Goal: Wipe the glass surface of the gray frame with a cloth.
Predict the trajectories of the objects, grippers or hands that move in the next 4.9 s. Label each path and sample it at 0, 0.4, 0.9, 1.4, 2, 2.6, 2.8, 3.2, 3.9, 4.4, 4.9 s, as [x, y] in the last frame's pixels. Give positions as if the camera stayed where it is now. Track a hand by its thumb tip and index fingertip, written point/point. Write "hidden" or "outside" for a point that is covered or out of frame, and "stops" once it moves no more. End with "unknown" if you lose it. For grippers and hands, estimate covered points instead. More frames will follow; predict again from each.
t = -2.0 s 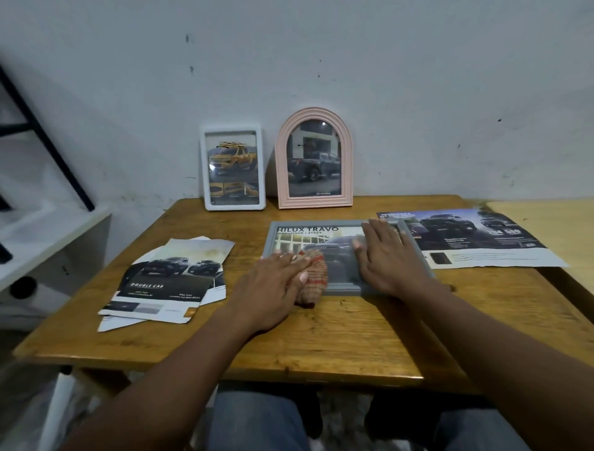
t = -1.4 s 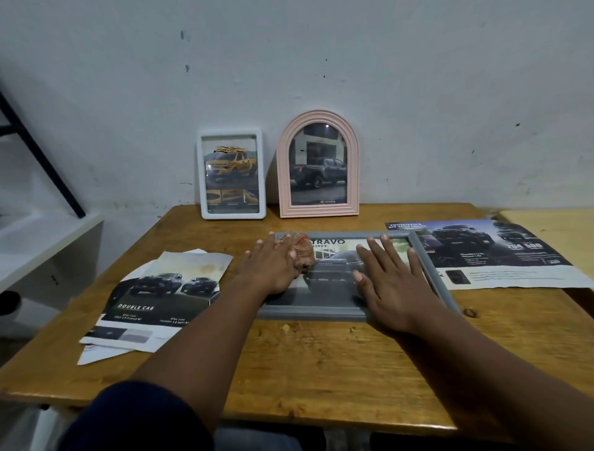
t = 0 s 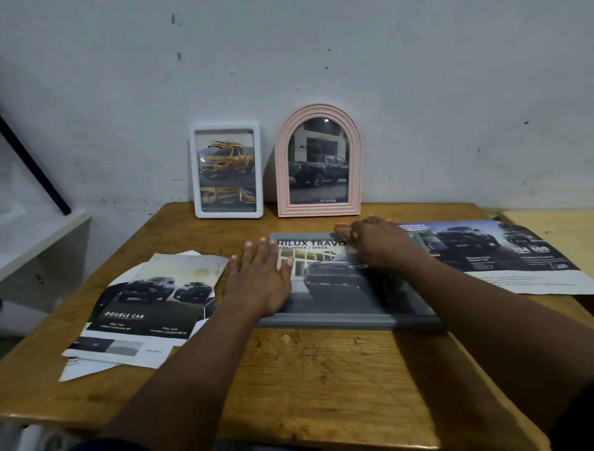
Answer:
red checkered cloth: [345, 232] [399, 241] [387, 346] [411, 366] stops
gray rectangular picture frame: [342, 279] [342, 279] [342, 279] [342, 279] [354, 266] [377, 209] [407, 184] [454, 164] [438, 164] [436, 163] [444, 164]
left hand: [288, 258]/[274, 237] [291, 259]/[276, 240] [290, 256]/[266, 239] [288, 256]/[261, 251] [274, 248]/[272, 242] [288, 193]/[279, 180] [315, 174]/[306, 156] [392, 169]/[377, 141] [412, 178]/[389, 139] [413, 181]/[396, 138] [357, 182]/[338, 136]
right hand: [356, 241]/[356, 232] [418, 243]/[413, 241] [418, 363]/[391, 329] [436, 275]/[443, 266] [445, 269]/[448, 268] [469, 209]/[483, 202] [498, 185]/[517, 177] [546, 163]/[561, 155] [498, 169]/[513, 163] [504, 174]/[526, 153] [421, 156]/[420, 145]

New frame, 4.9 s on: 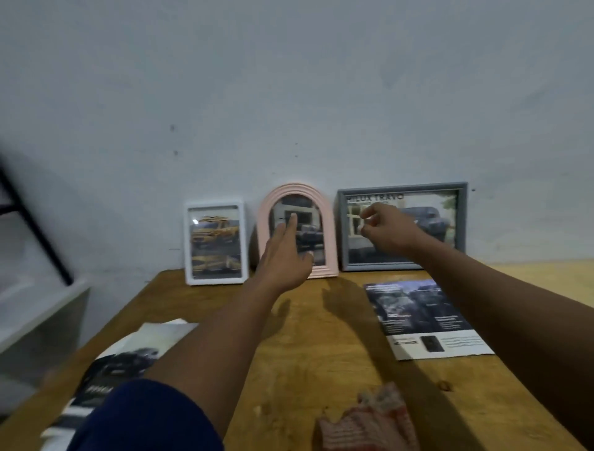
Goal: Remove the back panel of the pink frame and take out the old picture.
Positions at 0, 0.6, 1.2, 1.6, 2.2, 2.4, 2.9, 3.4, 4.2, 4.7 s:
pink arched picture frame: [297, 232] [297, 232] [284, 235] [289, 276] [280, 310] [268, 321] [281, 344] [276, 342] stops
brown arched back panel: hidden hidden hidden hidden hidden [275, 317] [293, 336] [295, 333] [293, 332] [340, 305]
arched dark truck picture with white back: [299, 230] [299, 230] [285, 234] [292, 270] hidden hidden hidden hidden hidden [288, 338]
left hand: [311, 252]/[293, 214] [200, 291]/[189, 263] [266, 255]/[255, 243] [259, 279]/[253, 295] [257, 231]/[267, 255] [241, 263]/[238, 274] [246, 320]/[237, 325] [250, 320]/[244, 312] [248, 318]/[246, 318] [253, 318]/[241, 313]
right hand: [362, 228]/[363, 218] [265, 255]/[275, 241] [314, 237]/[322, 229] [323, 253]/[323, 253] [281, 230]/[290, 241] [282, 261]/[296, 269] [312, 314]/[322, 301] [306, 304]/[325, 286] [314, 288]/[324, 282] [370, 258]/[367, 261]

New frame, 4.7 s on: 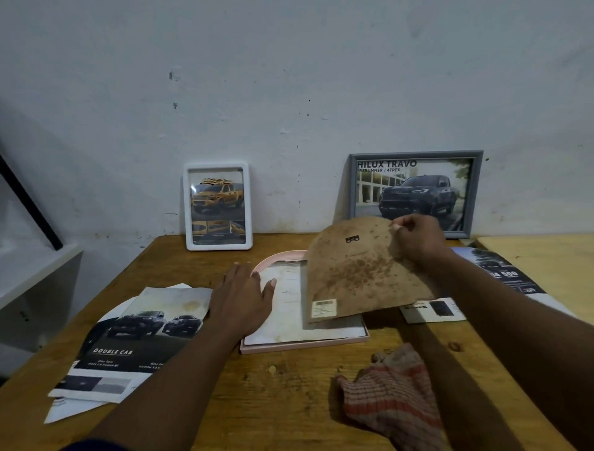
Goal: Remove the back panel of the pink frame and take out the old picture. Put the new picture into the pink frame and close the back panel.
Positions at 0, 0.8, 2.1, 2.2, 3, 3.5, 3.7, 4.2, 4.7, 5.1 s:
brown arched back panel: [364, 270] [411, 302] [407, 299] stops
arched dark truck picture with white back: [299, 303] [299, 303] [427, 258] [464, 264] [512, 296] [511, 297] [496, 294] stops
arched picture with dashboard and white truck prints: [69, 410] [69, 410] [69, 410] [69, 410] [69, 410] [69, 410] [69, 410] [69, 410] [69, 410] [175, 339]
Double Cab car brochure: [137, 343] [137, 343] [137, 343] [137, 343] [137, 343] [137, 343] [137, 343] [137, 343] [143, 347] [121, 359]
left hand: [273, 280]/[259, 275] [297, 283]/[280, 266] [373, 271]/[364, 246] [402, 279]/[392, 253] [419, 299]/[404, 281] [413, 297]/[400, 278] [399, 287]/[388, 266] [212, 297]/[203, 280] [151, 323]/[142, 308] [151, 322]/[141, 306]
right hand: [395, 225]/[391, 229] [407, 271]/[411, 265] [454, 217]/[456, 230] [493, 222]/[494, 233] [464, 289]/[463, 277] [462, 288]/[460, 274] [443, 271]/[444, 258] [237, 288]/[241, 279] [188, 314]/[193, 306] [168, 325]/[183, 297]

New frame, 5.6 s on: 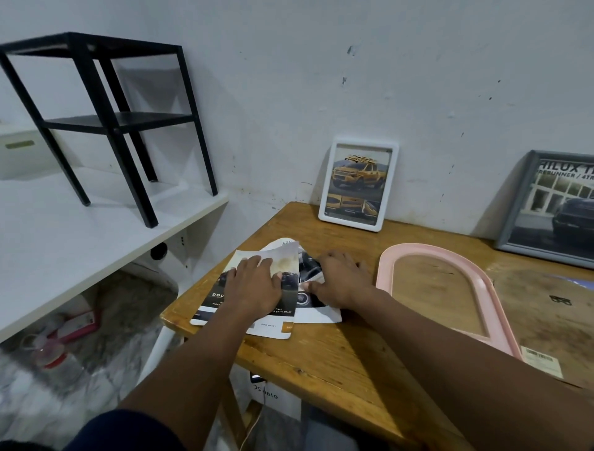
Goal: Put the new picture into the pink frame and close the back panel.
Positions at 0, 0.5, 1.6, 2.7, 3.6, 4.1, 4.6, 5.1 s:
brown arched back panel: [555, 321] [555, 321] [555, 321] [555, 312] [410, 286] [408, 291] [408, 293] [405, 298]
arched picture with dashboard and white truck prints: [311, 286] [385, 259] [416, 293] [410, 295] hidden hidden hidden hidden
left hand: [279, 271]/[271, 257] [318, 265]/[308, 247] [379, 283]/[378, 264] [457, 304]/[452, 281] [371, 273]/[368, 269] [372, 271]/[368, 277] [387, 272]/[378, 249] [399, 271]/[389, 253]
right hand: [305, 282]/[314, 258] [409, 254]/[425, 224] [443, 285]/[456, 267] [572, 292]/outside [442, 284]/[468, 275] [445, 294]/[459, 284] [423, 272]/[431, 251] [415, 271]/[419, 259]

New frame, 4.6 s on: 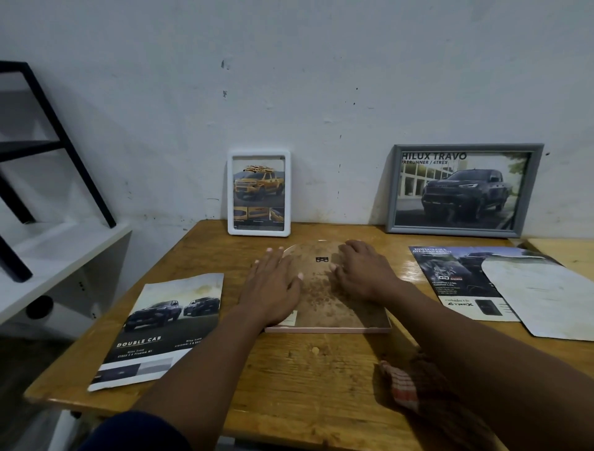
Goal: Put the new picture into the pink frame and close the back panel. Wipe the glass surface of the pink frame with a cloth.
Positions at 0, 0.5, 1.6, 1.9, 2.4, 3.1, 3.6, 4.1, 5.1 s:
red checkered cloth: [418, 392] [418, 392] [418, 392] [418, 392] [418, 392] [418, 392] [418, 392] [402, 372] [319, 262]
pink arched picture frame: [326, 289] [326, 289] [326, 289] [345, 275] [353, 245] [342, 282] stops
brown arched back panel: [326, 286] [324, 288] [328, 284] [347, 273] hidden hidden hidden hidden hidden
arched picture with dashboard and white truck prints: hidden hidden hidden hidden [360, 237] [344, 277] stops
left hand: [300, 271]/[292, 250] [312, 267]/[304, 251] [313, 266]/[302, 267] [341, 259]/[325, 248] [349, 175]/[355, 206] [313, 278]/[302, 266] [316, 279]/[301, 259] [335, 300]/[315, 274] [307, 265]/[299, 247]
right hand: [332, 265]/[339, 243] [327, 265]/[332, 252] [352, 259]/[369, 254] [377, 234]/[376, 232] [375, 178]/[368, 170] [373, 286]/[376, 263] [376, 281]/[381, 261] [401, 400]/[389, 334] [327, 258]/[321, 246]

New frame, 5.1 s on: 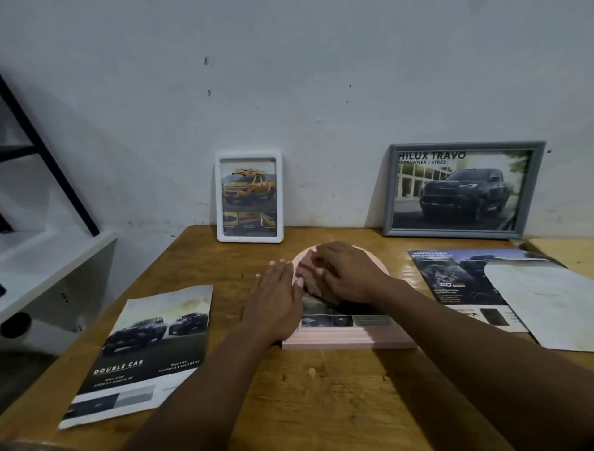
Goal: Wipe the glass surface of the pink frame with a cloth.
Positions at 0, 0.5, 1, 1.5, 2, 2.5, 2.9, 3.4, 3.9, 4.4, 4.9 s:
red checkered cloth: [314, 272] [311, 273] [338, 280] [315, 290] [325, 299] [327, 315] [372, 318] [377, 243] [374, 307] [317, 339] [352, 340]
left hand: [300, 279]/[292, 259] [303, 283]/[294, 264] [302, 282]/[293, 266] [296, 278]/[291, 267] [299, 278]/[291, 266] [297, 278]/[291, 266] [299, 282]/[293, 268] [332, 283]/[320, 260] [325, 273]/[312, 258] [320, 252]/[315, 269] [347, 339]/[344, 306]
right hand: [322, 271]/[315, 257] [316, 282]/[305, 274] [334, 296]/[350, 270] [318, 301]/[303, 291] [329, 318]/[325, 302] [336, 317]/[335, 327] [378, 318]/[377, 323] [366, 240]/[371, 249] [382, 317]/[384, 287] [325, 326]/[321, 299] [367, 288]/[366, 273]

